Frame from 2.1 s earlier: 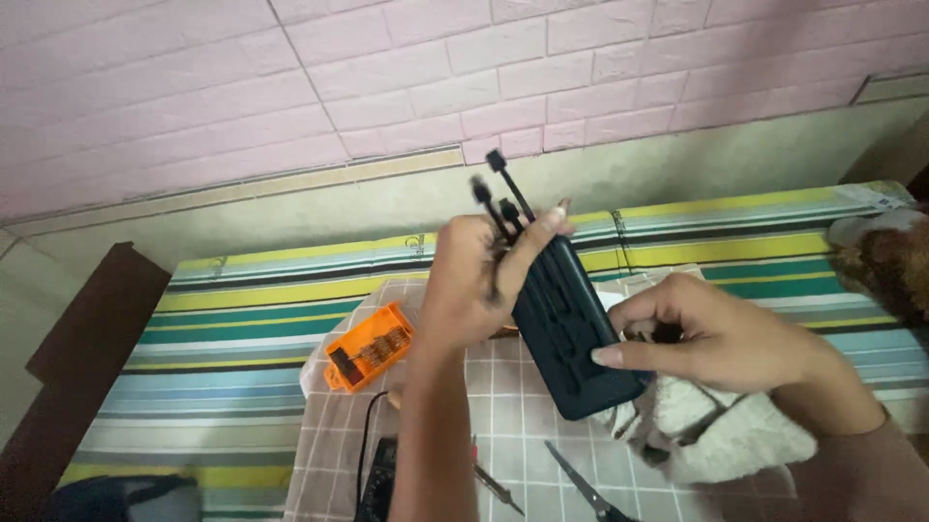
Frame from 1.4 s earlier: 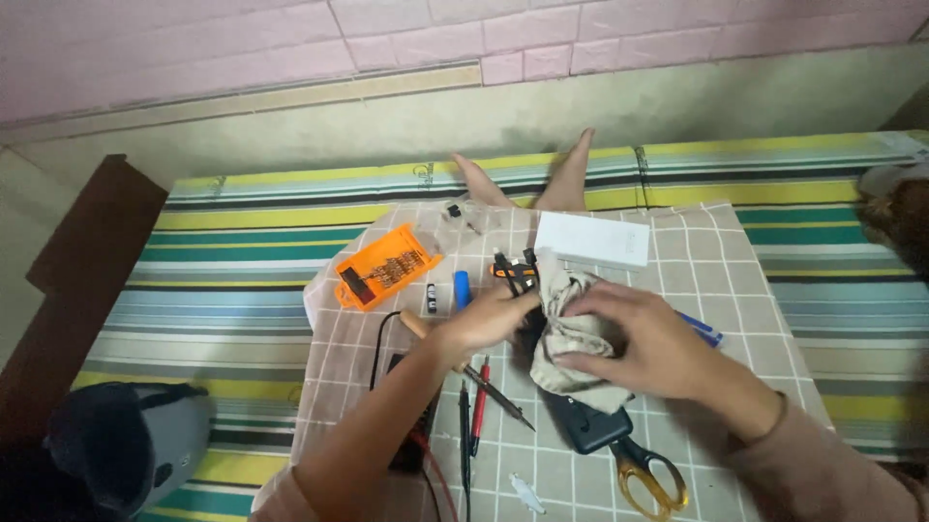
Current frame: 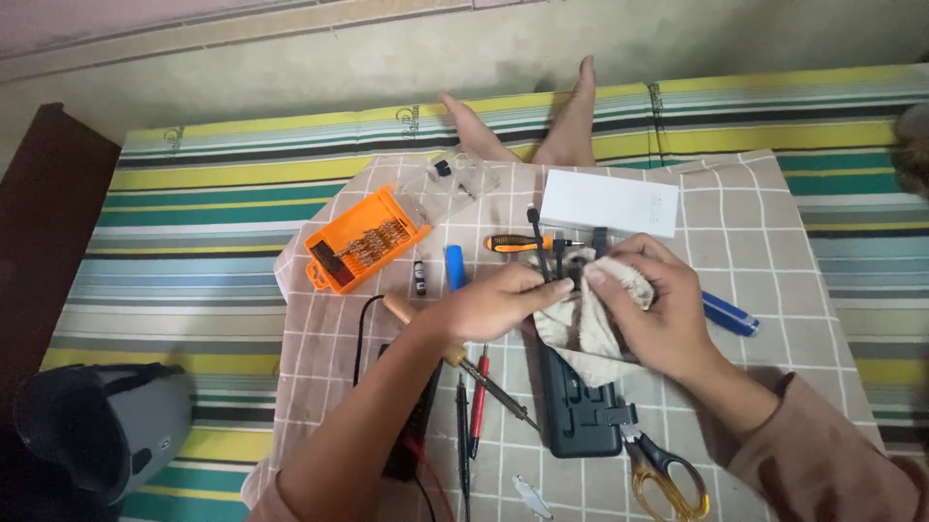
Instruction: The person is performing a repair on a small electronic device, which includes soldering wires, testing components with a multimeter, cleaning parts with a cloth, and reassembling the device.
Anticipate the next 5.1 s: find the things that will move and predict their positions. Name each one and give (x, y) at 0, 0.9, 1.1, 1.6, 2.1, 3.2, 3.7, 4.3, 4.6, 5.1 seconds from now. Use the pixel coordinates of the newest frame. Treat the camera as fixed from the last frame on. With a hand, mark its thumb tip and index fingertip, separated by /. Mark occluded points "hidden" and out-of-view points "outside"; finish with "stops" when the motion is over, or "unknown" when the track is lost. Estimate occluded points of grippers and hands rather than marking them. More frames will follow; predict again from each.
black power bank with built-in cables: (575, 380) (561, 384) (559, 383) (572, 399) (572, 412) (574, 416) (579, 416) stops
left hand: (567, 283)/(541, 322) (569, 301)/(537, 326) (568, 302)/(538, 323) (559, 312)/(557, 295) (567, 319)/(579, 318) (570, 329)/(569, 300) (561, 326)/(565, 295) (578, 326)/(581, 298) (564, 324)/(553, 271) (536, 325)/(540, 273)
right hand: (590, 275)/(596, 276) (562, 294)/(580, 283) (568, 279)/(573, 278) (572, 274)/(587, 252) (561, 297)/(579, 292) (625, 269)/(597, 259) (591, 275)/(589, 288) (590, 277)/(589, 282) (585, 310)/(581, 278) (613, 245)/(611, 283)

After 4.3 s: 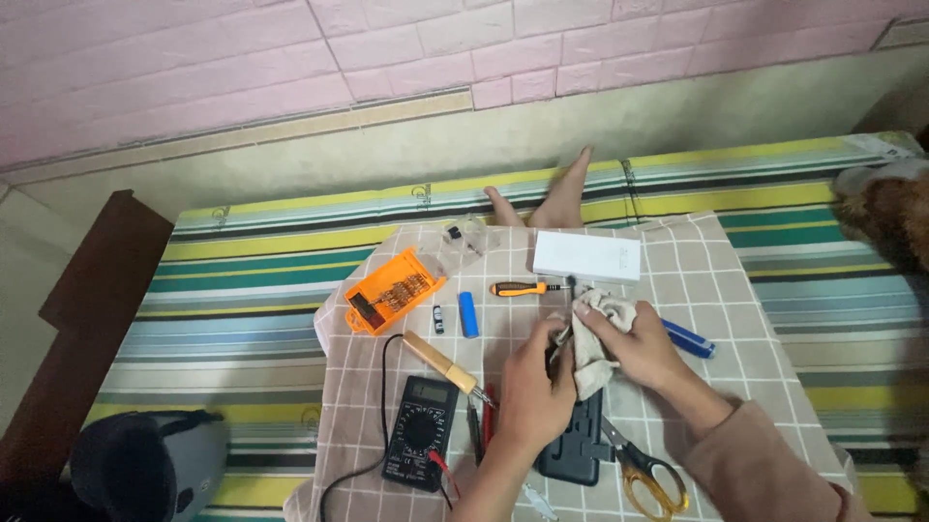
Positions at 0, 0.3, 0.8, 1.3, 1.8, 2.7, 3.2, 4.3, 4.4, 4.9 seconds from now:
black power bank with built-in cables: (578, 423) (578, 425) (577, 419) (573, 415) (571, 412) (562, 410) stops
off-white cleaning cloth: (597, 336) (600, 339) (596, 334) (670, 381) (667, 410) (682, 399) (666, 401) (672, 396) stops
left hand: (569, 346)/(570, 325) (558, 345)/(548, 305) (535, 344)/(536, 304) (543, 402)/(583, 370) (560, 372)/(569, 333) (582, 480)/(539, 437) (570, 473)/(549, 451) (575, 475)/(550, 445) stops
right hand: (578, 311)/(579, 316) (576, 338)/(572, 313) (594, 284)/(597, 317) (754, 353)/(710, 346) (698, 365)/(699, 405) (553, 416)/(552, 406) (556, 475)/(559, 451) (558, 458)/(562, 414) (559, 452)/(565, 414) (561, 442)/(580, 417)

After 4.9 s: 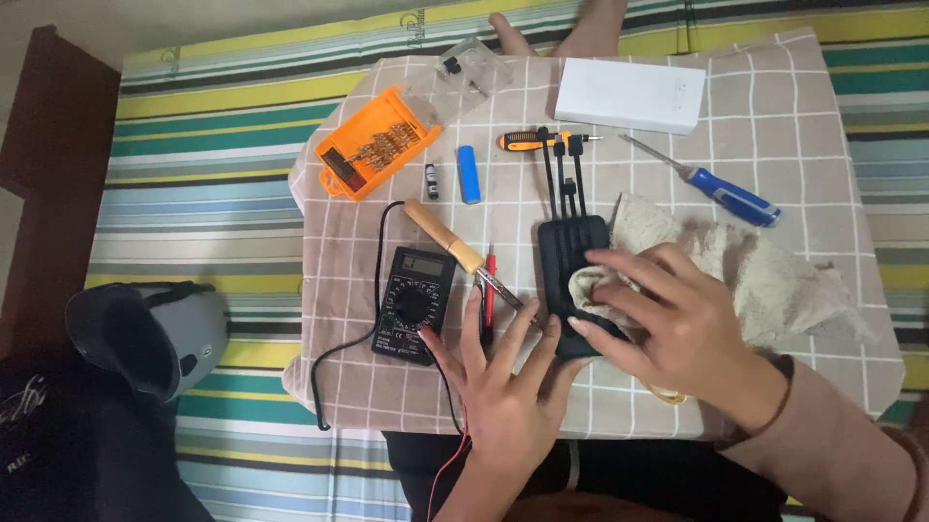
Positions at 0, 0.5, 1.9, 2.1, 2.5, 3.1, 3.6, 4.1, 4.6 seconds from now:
off-white cleaning cloth: (726, 271) (734, 268) (727, 272) (724, 274) (713, 279) (709, 283) (712, 274) (718, 276) (718, 287)
left hand: (587, 357)/(560, 325) (589, 357)/(562, 324) (584, 355)/(559, 327) (573, 348)/(562, 331) (551, 352)/(557, 321) (559, 352)/(557, 332) (567, 349)/(557, 324) (562, 349)/(561, 328) (551, 356)/(559, 334)
right hand: (572, 322)/(597, 295) (592, 292)/(625, 291) (576, 317)/(577, 267) (554, 321)/(576, 276) (529, 319)/(570, 267) (551, 308)/(571, 260) (532, 295)/(559, 242) (533, 294)/(557, 239) (543, 311)/(566, 263)

